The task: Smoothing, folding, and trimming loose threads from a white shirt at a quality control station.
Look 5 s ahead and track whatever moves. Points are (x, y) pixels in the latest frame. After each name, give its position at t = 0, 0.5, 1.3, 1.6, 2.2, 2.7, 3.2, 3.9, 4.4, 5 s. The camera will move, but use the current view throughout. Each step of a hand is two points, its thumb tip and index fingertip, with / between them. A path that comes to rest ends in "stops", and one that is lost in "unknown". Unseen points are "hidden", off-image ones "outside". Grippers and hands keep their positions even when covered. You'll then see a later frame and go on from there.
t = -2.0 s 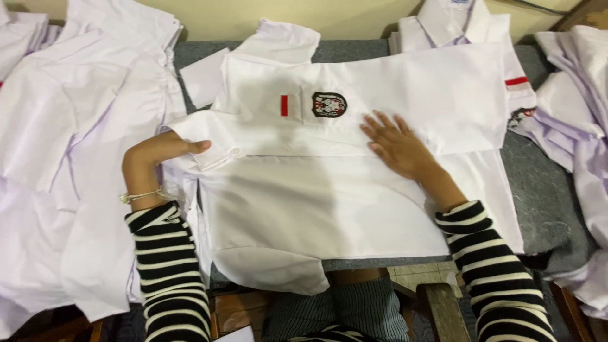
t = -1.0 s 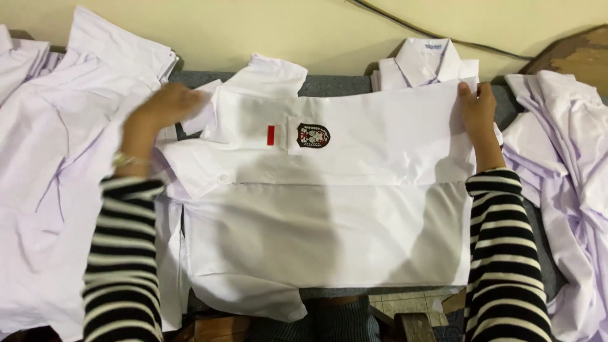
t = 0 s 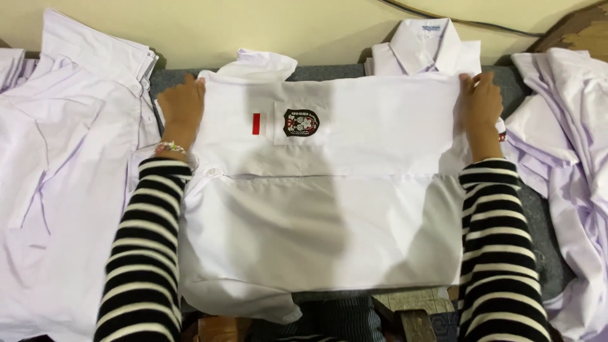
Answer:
left hand: (203, 79)/(190, 86) (162, 252)/(156, 271) (174, 268)/(167, 273) (175, 268)/(156, 264) (224, 225)/(220, 199) (229, 225)/(221, 198) (216, 170)/(215, 152) (210, 171)/(200, 150) (257, 181)/(257, 175) (251, 177)/(256, 174)
right hand: (464, 74)/(476, 83) (492, 232)/(499, 235) (488, 229)/(490, 247) (483, 231)/(497, 233) (376, 205)/(374, 182) (426, 198)/(426, 177) (468, 161)/(482, 164) (473, 175)/(474, 159) (277, 190)/(273, 186) (261, 183)/(266, 178)

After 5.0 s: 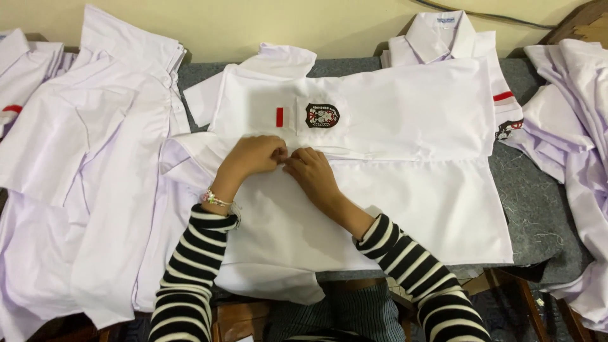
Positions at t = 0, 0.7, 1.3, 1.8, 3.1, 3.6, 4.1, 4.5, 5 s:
left hand: (276, 161)/(280, 158) (281, 148)/(276, 159) (279, 150)/(277, 159) (281, 163)/(282, 153) (274, 159)/(277, 161) (280, 165)/(279, 164) (278, 163)/(272, 157) (239, 120)/(235, 106) (240, 126)/(234, 110)

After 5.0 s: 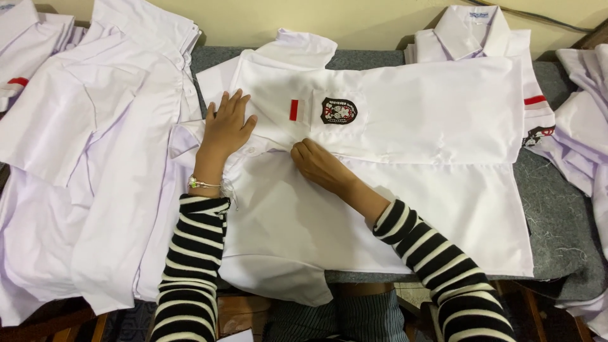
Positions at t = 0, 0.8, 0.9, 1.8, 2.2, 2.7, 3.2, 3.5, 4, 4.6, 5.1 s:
left hand: (254, 116)/(248, 99) (250, 107)/(237, 89) (246, 109)/(231, 88) (229, 98)/(226, 101) (239, 97)/(229, 95) (267, 145)/(257, 117) (269, 143)/(256, 120) (319, 160)/(323, 148) (340, 150)/(333, 151) (337, 151)/(336, 157) (334, 150)/(335, 155)
right hand: (305, 157)/(304, 159) (376, 169)/(374, 154) (412, 154)/(414, 143) (522, 102)/(531, 116) (519, 102)/(527, 113) (506, 140)/(518, 149) (505, 137)/(525, 139) (390, 162)/(389, 156) (346, 162)/(348, 159) stops

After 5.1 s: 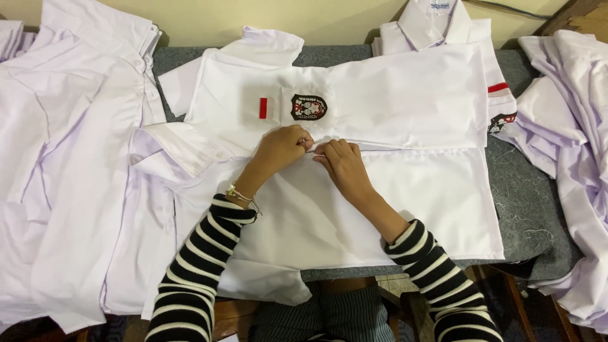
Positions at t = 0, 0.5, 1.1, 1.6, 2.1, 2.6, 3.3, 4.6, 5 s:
left hand: (306, 146)/(308, 151) (308, 145)/(309, 150) (312, 158)/(309, 150) (312, 155)/(310, 149) (308, 152)/(307, 152) (307, 156)/(307, 160) stops

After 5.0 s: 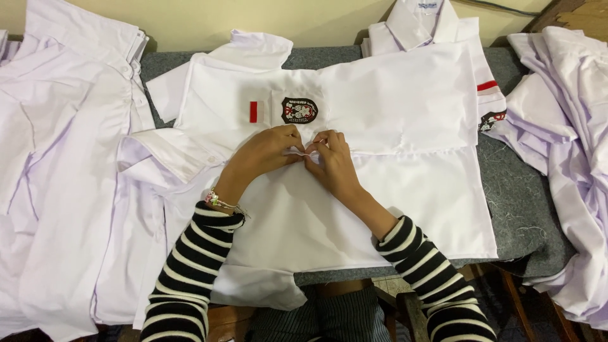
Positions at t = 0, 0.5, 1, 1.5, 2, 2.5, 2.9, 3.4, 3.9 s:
left hand: (299, 161)/(299, 154) (299, 160)/(298, 155) (300, 158)/(298, 155) (297, 159)/(297, 160) (294, 150)/(296, 139) (194, 104)/(181, 88) (189, 106)/(180, 92) (253, 127)/(254, 111) (284, 156)/(285, 131)
right hand: (306, 156)/(310, 154) (307, 155)/(312, 154) (311, 154)/(312, 153) (319, 162)/(322, 163) (442, 112)/(450, 105) (470, 114)/(473, 130) (470, 114)/(477, 129) (470, 117)/(479, 127) (321, 151)/(313, 141)

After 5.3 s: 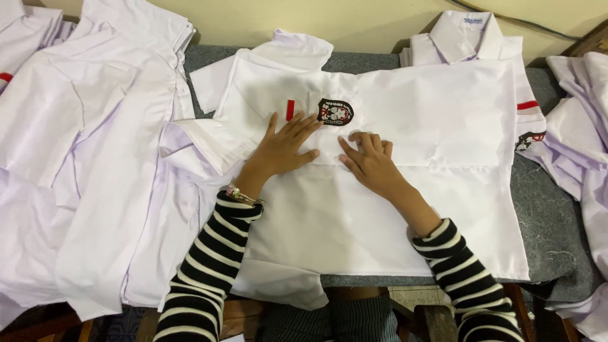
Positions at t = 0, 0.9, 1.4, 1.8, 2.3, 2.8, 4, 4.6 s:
black and pink thread snips: hidden hidden hidden hidden hidden hidden (569, 205) (366, 124)
left hand: (319, 152)/(321, 124) (319, 152)/(322, 127) (322, 152)/(322, 129) (321, 152)/(323, 129) (386, 221)/(402, 199) (467, 280)/(511, 254) (445, 264)/(452, 264) (332, 136)/(332, 133)
right hand: (341, 160)/(338, 143) (338, 166)/(333, 153) (351, 155)/(346, 141) (340, 161)/(334, 146) (404, 214)/(398, 208) (505, 268)/(501, 261) (563, 213)/(561, 206) (359, 133)/(361, 114)

